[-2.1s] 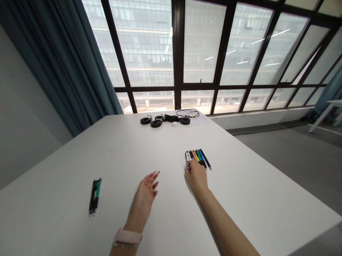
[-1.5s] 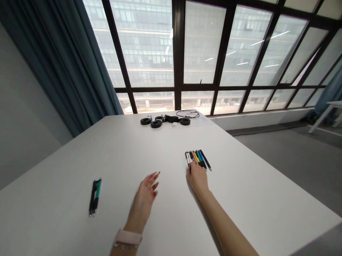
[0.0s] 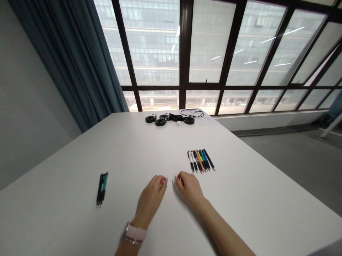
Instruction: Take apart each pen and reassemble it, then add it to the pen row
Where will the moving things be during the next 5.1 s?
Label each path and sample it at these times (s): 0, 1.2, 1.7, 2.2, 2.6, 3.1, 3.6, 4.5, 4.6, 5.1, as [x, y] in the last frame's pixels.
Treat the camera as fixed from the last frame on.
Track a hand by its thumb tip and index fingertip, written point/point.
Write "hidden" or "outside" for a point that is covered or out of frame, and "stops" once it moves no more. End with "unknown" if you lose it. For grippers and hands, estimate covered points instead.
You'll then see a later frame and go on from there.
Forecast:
green pen with black grip: [104, 188] [109, 184] [117, 179] [136, 172] [153, 174] [159, 188] [162, 199] [157, 180] [156, 182] [150, 191]
left hand: [168, 183]/[167, 183] [112, 186]/[103, 189] [118, 183]/[113, 187] [140, 173]/[137, 178] [160, 176]/[158, 177] [168, 183]/[165, 181] [169, 191]/[166, 201] [169, 182]/[167, 188] [169, 184]/[168, 188] [163, 181]/[161, 198]
right hand: [178, 178]/[178, 181] [181, 176]/[180, 180] [180, 176]/[180, 180] [176, 178]/[177, 183] [175, 172]/[169, 189] [177, 169]/[181, 190] [177, 171]/[183, 191] [174, 174]/[179, 193] [174, 174]/[180, 192] [171, 178]/[169, 181]

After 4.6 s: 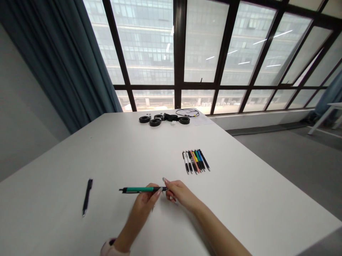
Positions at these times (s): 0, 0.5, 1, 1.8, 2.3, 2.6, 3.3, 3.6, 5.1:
green pen with black grip: [143, 190] [136, 200] [138, 199] [137, 197] [137, 197] [140, 189] [132, 182] [129, 182] [149, 189]
thin ink refill: hidden hidden hidden hidden hidden hidden [153, 187] [154, 187] [161, 185]
left hand: [159, 190]/[159, 194] [153, 186]/[151, 205] [154, 187]/[152, 206] [152, 185]/[150, 205] [151, 185]/[152, 201] [156, 187]/[156, 190] [143, 180]/[144, 176] [138, 179]/[136, 178] [156, 189]/[152, 185]
right hand: [165, 178]/[171, 198] [161, 183]/[160, 186] [162, 183]/[156, 187] [160, 186]/[158, 184] [159, 186]/[163, 193] [161, 182]/[165, 188] [160, 192]/[164, 193] [161, 190]/[165, 193] [169, 189]/[168, 189]

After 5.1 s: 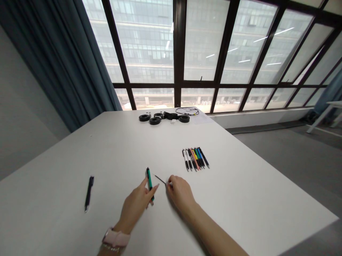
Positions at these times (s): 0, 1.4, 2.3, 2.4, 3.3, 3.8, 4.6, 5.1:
green pen with black grip: [150, 185] [157, 179] stops
left hand: [157, 184]/[153, 181] [156, 187]/[157, 176] [157, 187]/[159, 175] [156, 186]/[158, 174] [147, 186]/[145, 197] stops
right hand: [170, 184]/[169, 185] [169, 185]/[165, 183] [169, 184]/[168, 182] [170, 183]/[168, 181] [169, 184]/[167, 185] [169, 185]/[167, 185] [166, 186]/[167, 183] [173, 174]/[174, 179]

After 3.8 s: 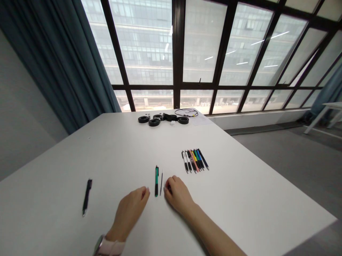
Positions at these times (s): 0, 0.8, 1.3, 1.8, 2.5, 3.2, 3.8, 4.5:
left hand: [147, 189]/[145, 200] [147, 189]/[145, 200] [147, 189]/[145, 201] [147, 189]/[145, 200] [147, 189]/[145, 201] [146, 189]/[145, 201] [145, 191]/[144, 202] [158, 186]/[154, 190]
right hand: [168, 188]/[166, 188] [166, 189]/[166, 186] [173, 177]/[174, 182] [172, 178]/[174, 185] [173, 177]/[175, 184] [174, 178]/[175, 185] [173, 178]/[175, 184] [174, 179]/[172, 173]

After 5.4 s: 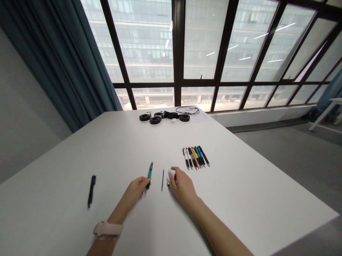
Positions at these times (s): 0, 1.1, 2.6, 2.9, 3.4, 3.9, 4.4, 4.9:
green pen with black grip: [150, 176] [144, 176] [145, 176] [144, 175] stops
left hand: [152, 177]/[149, 185] [151, 176]/[150, 181] [151, 176]/[149, 180] stops
right hand: [172, 177]/[171, 170] [173, 176]/[168, 169] [157, 193]/[157, 181] [157, 192]/[156, 181] [158, 190]/[156, 180] [156, 192]/[157, 179] [157, 189]/[157, 179] [158, 186]/[155, 182]

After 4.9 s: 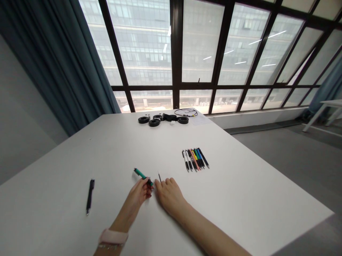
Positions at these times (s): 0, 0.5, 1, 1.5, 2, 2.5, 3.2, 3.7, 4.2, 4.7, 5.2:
green pen with black grip: [143, 177] [143, 177] [136, 176] [128, 178] [128, 178] [136, 176] [150, 180] [147, 180] stops
right hand: [159, 189]/[156, 185] [158, 188]/[154, 183] [164, 184]/[161, 176] [164, 184]/[160, 184] [163, 186]/[160, 184] [164, 184]/[162, 179] [165, 177]/[168, 177] [166, 179]/[167, 174] [166, 177]/[169, 173] [166, 176]/[167, 175] [163, 179]/[165, 175]

